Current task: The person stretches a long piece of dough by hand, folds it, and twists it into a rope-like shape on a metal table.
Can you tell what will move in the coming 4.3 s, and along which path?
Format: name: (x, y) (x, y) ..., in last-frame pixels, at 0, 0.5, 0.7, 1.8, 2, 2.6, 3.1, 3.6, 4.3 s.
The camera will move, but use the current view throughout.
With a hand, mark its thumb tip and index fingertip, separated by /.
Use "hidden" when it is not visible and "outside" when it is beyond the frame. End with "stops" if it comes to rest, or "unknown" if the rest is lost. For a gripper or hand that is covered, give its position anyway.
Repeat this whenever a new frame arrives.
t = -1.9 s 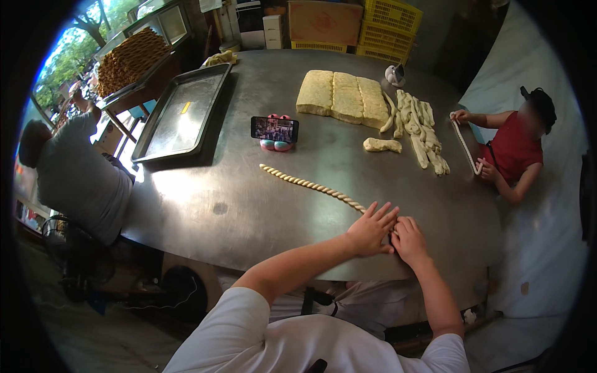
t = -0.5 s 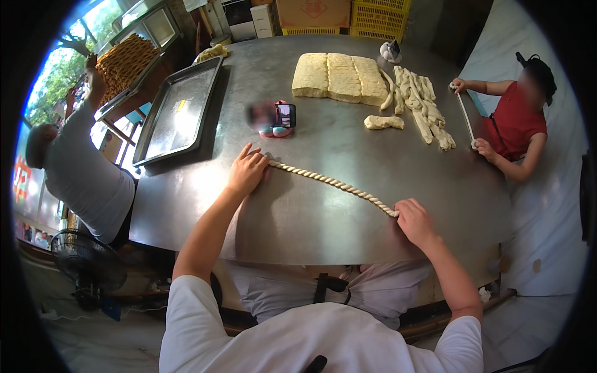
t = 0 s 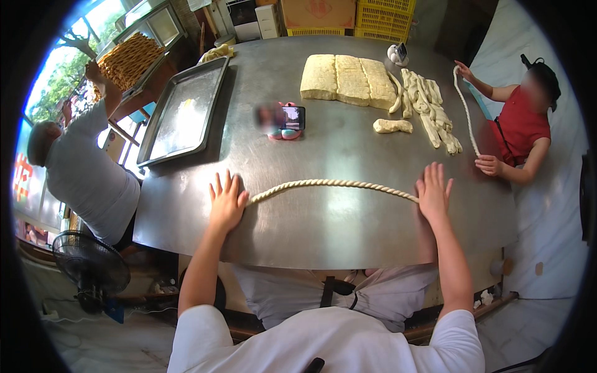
twisted dough rope: (332, 183) (322, 194) (355, 179) (335, 210) (328, 193) (338, 276) (331, 160) (335, 223) (336, 199)
left hand: (241, 195)/(231, 179) (252, 200)/(248, 189) (279, 222)/(273, 203) (230, 223)/(225, 217) (230, 189)/(229, 187) (247, 217)/(247, 212) (223, 194)/(220, 189) (218, 187)/(216, 187) (219, 202)/(221, 194)
right hand: (414, 190)/(421, 174) (392, 229)/(393, 220) (416, 220)/(421, 219) (419, 211)/(416, 204) (413, 199)/(411, 198) (460, 222)/(454, 221) (425, 231)/(432, 213) (439, 207)/(438, 200) (441, 200)/(438, 197)

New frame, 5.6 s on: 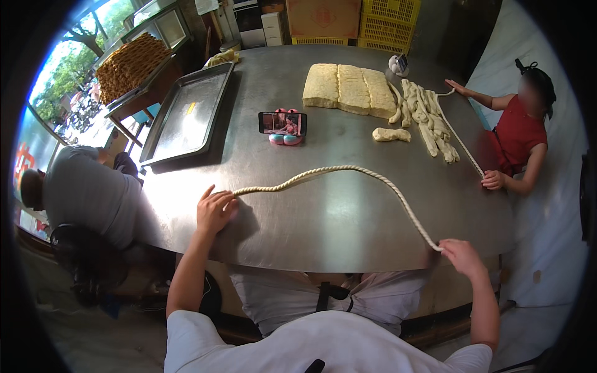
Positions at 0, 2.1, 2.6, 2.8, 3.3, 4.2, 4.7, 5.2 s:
twisted dough rope: (353, 168) (345, 215) (355, 225) (335, 257) (337, 203) (351, 179) (354, 167) (349, 196)
left hand: (234, 195)/(232, 190) (217, 193)/(217, 189) (232, 246)/(230, 243) (180, 212)/(179, 207) (209, 194)/(206, 196) (223, 229)/(217, 217) (229, 180)/(224, 172) (185, 203)/(185, 199)
right hand: (449, 240)/(447, 234) (475, 220)/(478, 218) (498, 262)/(495, 263) (510, 229)/(509, 227) (465, 240)/(469, 238) (472, 245)/(469, 242) (485, 191)/(483, 191) (539, 189)/(536, 189)

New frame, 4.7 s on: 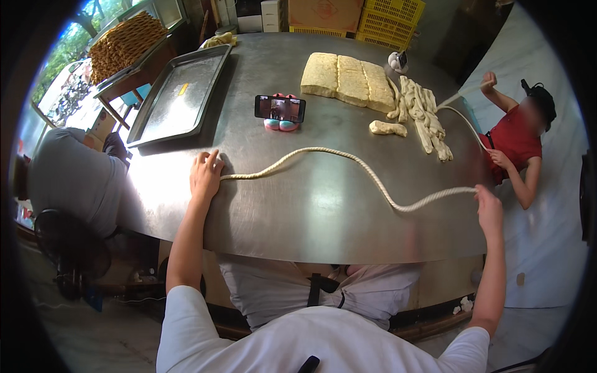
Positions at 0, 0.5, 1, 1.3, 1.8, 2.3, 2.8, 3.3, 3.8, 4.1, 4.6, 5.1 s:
twisted dough rope: (353, 158) (347, 186) (373, 229) (339, 180) (298, 199) (339, 200) (271, 232) (270, 216) (308, 229) (315, 189) (316, 213) (343, 187)
left hand: (219, 163)/(215, 155) (172, 187)/(172, 182) (237, 209)/(240, 203) (274, 193)/(274, 185) (251, 151)/(250, 150) (260, 210)/(259, 210) (242, 195)/(249, 188) (234, 189)/(238, 181) (273, 228)/(261, 204) (304, 196)/(296, 172) (315, 228)/(304, 188) (336, 203)/(330, 183)
right hand: (479, 192)/(477, 193) (529, 197)/(526, 196) (451, 96)/(445, 87) (337, 232)/(336, 229) (347, 246)/(347, 244) (425, 182)/(421, 172) (311, 263)/(319, 249) (308, 245)/(316, 224) (327, 273)/(328, 253) (320, 202)/(324, 178) (320, 222)/(317, 206) (352, 193)/(352, 189)

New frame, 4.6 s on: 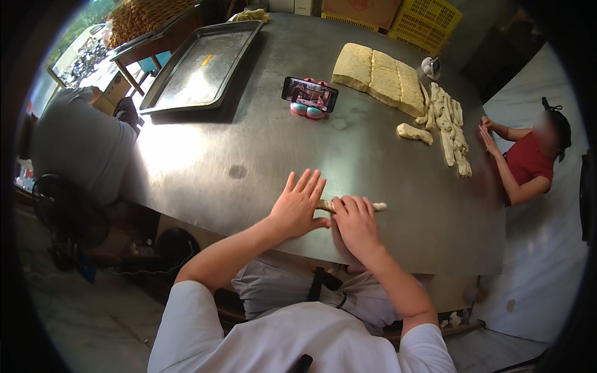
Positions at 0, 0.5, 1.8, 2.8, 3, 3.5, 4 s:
twisted dough rope: (329, 206) (361, 185) (217, 71) (180, 69) stops
left hand: (330, 223)/(324, 180) (353, 200)/(350, 179) (198, 95)/(187, 83) (329, 170)/(330, 145) (327, 171)/(327, 146) (324, 167)/(324, 144) (316, 164)/(321, 141)
right hand: (335, 217)/(335, 200) (371, 193)/(371, 188) (312, 105)/(315, 76) (411, 169)/(416, 162) (404, 188)/(409, 181) (418, 257)/(424, 250) (416, 256)/(421, 251)

